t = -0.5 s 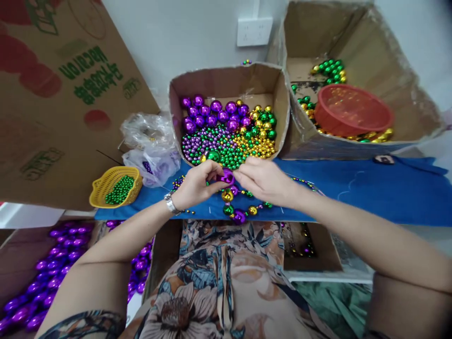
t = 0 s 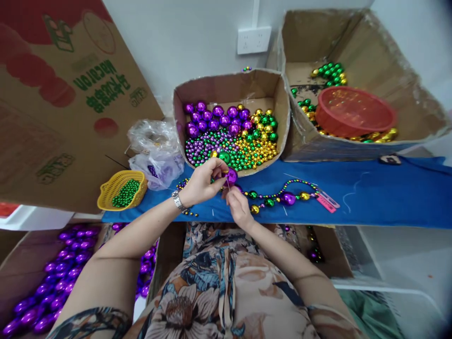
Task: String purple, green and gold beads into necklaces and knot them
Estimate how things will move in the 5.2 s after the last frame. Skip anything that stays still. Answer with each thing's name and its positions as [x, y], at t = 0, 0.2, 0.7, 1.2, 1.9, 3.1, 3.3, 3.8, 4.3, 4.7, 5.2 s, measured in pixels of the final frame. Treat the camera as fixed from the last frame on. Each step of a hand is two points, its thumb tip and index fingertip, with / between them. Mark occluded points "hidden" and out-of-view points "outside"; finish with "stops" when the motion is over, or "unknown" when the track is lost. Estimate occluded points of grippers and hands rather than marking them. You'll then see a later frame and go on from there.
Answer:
purple, green and gold bead necklace: [258, 198] [255, 195] [253, 197] [248, 196] [257, 191] [252, 185] [234, 194] [229, 189] [243, 180] [246, 185] [247, 185]
left hand: [226, 180]/[226, 173] [223, 174]/[222, 171] [214, 168]/[212, 165] [220, 168]/[215, 161] [221, 172]/[221, 173] [224, 184]/[222, 189] [219, 183]/[222, 190] [202, 175]/[207, 182] [201, 171]/[207, 176] [203, 184]/[206, 185] [210, 175]/[210, 179]

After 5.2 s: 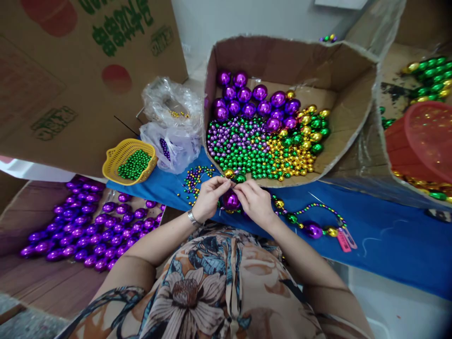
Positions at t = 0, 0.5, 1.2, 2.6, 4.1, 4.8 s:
purple, green and gold bead necklace: [272, 207] [253, 208] [261, 211] [256, 211] stops
left hand: [233, 183]/[230, 184] [231, 181]/[227, 183] [235, 194]/[238, 195] [241, 199]/[237, 190] [218, 179]/[212, 189] [220, 182]/[222, 186]
right hand: [237, 190]/[235, 191] [256, 181]/[255, 185] [239, 188]/[237, 191] [241, 186]/[240, 190] [260, 175]/[264, 183] [258, 185]/[254, 188]

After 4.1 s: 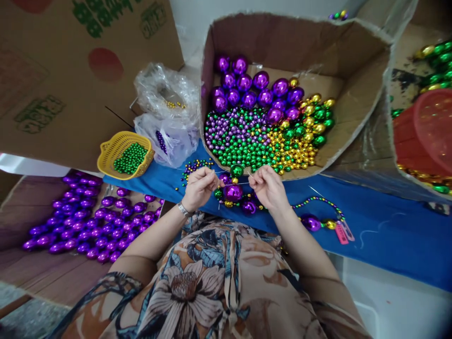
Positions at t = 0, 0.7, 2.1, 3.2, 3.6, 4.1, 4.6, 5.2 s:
purple, green and gold bead necklace: [251, 202] [254, 203] [277, 205] [279, 206] [281, 210] [274, 209] [286, 216] [298, 217]
left hand: [216, 173]/[210, 183] [218, 176]/[220, 180] [230, 181]/[230, 180] [228, 183]/[224, 188] [238, 187]/[230, 191] [230, 187]/[225, 192] [255, 204]/[263, 188] [253, 208]/[265, 205]
right hand: [259, 169]/[263, 177] [257, 179]/[253, 182] [234, 189]/[232, 187] [261, 187]/[258, 193] [261, 183]/[262, 191] [246, 192]/[246, 193] [256, 199]/[252, 202] [288, 182]/[272, 184]

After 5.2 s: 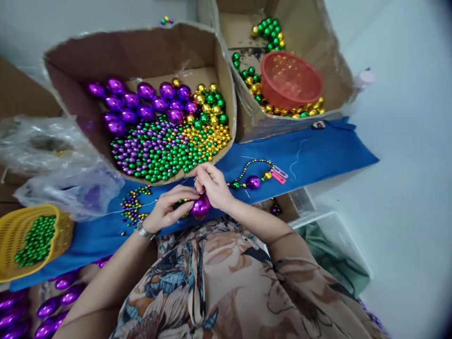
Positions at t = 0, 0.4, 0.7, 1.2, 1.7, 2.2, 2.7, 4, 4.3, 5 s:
purple, green and gold bead necklace: [226, 189] [222, 187] [222, 188] [215, 190] [212, 194] [211, 194] [210, 194] [214, 190] [213, 191] [201, 201]
light pink thread snips: [280, 171] [280, 170] [279, 169] [244, 176] [205, 187] [204, 187] [202, 188] [284, 166] stops
bright pink lighter: [278, 176] [278, 176] [278, 176] [278, 176] [278, 176] [278, 176] [278, 176] [286, 176] [257, 172] [186, 186]
left hand: [192, 205]/[198, 196] [197, 211]/[200, 191] [201, 206]/[201, 187] [199, 206]/[199, 183] [195, 206]/[199, 184] [194, 205]/[198, 184] [194, 204]/[198, 183] [184, 200]/[186, 177] [188, 203]/[191, 178] [186, 207]/[189, 177]
right hand: [197, 168]/[192, 176] [263, 164]/[260, 163] [279, 171]/[280, 169] [252, 176]/[246, 174] [207, 188]/[205, 190] [206, 187]/[205, 190] [204, 188]/[203, 190] [284, 179]/[286, 175] [254, 180]/[253, 173] [193, 191]/[200, 184]

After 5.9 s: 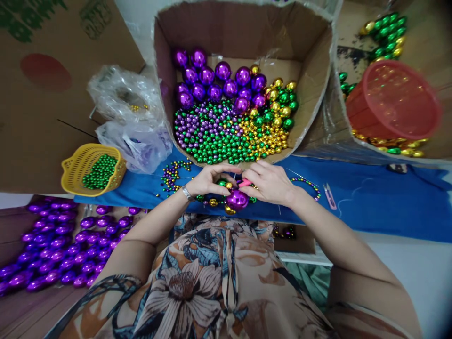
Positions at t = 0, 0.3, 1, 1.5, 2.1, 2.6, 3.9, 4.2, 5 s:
purple, green and gold bead necklace: [244, 198] [245, 191] [240, 181] [238, 184] [302, 221] [267, 220] hidden outside [323, 334]
bright pink lighter: [246, 184] [278, 187] [333, 192] [356, 198] stops
left hand: [229, 197]/[241, 172] [227, 171]/[227, 150] [216, 128]/[214, 115] [185, 117]/[189, 108] [241, 175]/[239, 155] [324, 176]/[320, 160] unknown
right hand: [241, 189]/[246, 179] [265, 186]/[268, 181] [332, 196]/[332, 187] [317, 189]/[315, 185] unknown

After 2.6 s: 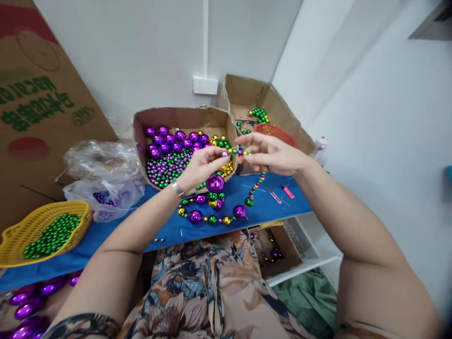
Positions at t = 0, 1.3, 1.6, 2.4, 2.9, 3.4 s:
purple, green and gold bead necklace: [219, 193] hidden [386, 327] [322, 317] [299, 313] hidden

